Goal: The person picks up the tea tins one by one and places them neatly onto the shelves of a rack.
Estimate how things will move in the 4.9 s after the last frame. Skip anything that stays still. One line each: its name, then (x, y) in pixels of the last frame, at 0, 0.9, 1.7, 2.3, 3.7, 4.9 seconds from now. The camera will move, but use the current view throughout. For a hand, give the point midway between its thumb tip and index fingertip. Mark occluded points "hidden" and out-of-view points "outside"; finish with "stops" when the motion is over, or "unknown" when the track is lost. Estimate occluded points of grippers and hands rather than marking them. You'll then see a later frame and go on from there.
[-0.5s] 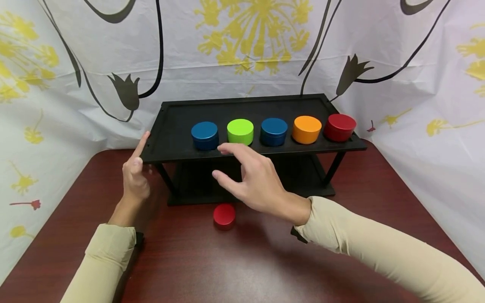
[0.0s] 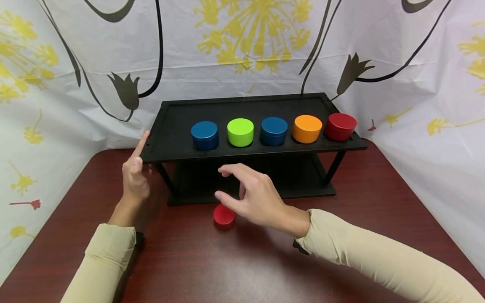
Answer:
red round tea tin: (224, 216) (224, 216) (225, 215) (223, 216) (201, 221) (183, 191)
right hand: (222, 183) (226, 207) (228, 218) (226, 218) (204, 225) (187, 196)

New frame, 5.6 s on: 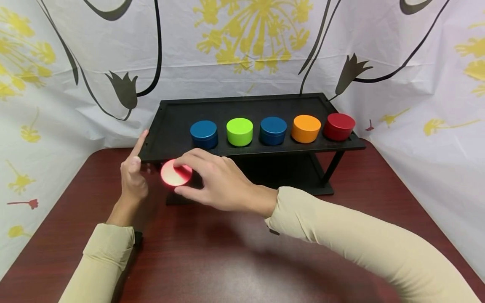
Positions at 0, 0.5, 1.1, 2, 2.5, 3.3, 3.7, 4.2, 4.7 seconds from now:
red round tea tin: (177, 174) (171, 162) (169, 148) (163, 141) (164, 137) (165, 134) (164, 135) stops
right hand: (179, 180) (174, 168) (171, 151) (164, 140) (166, 137) stops

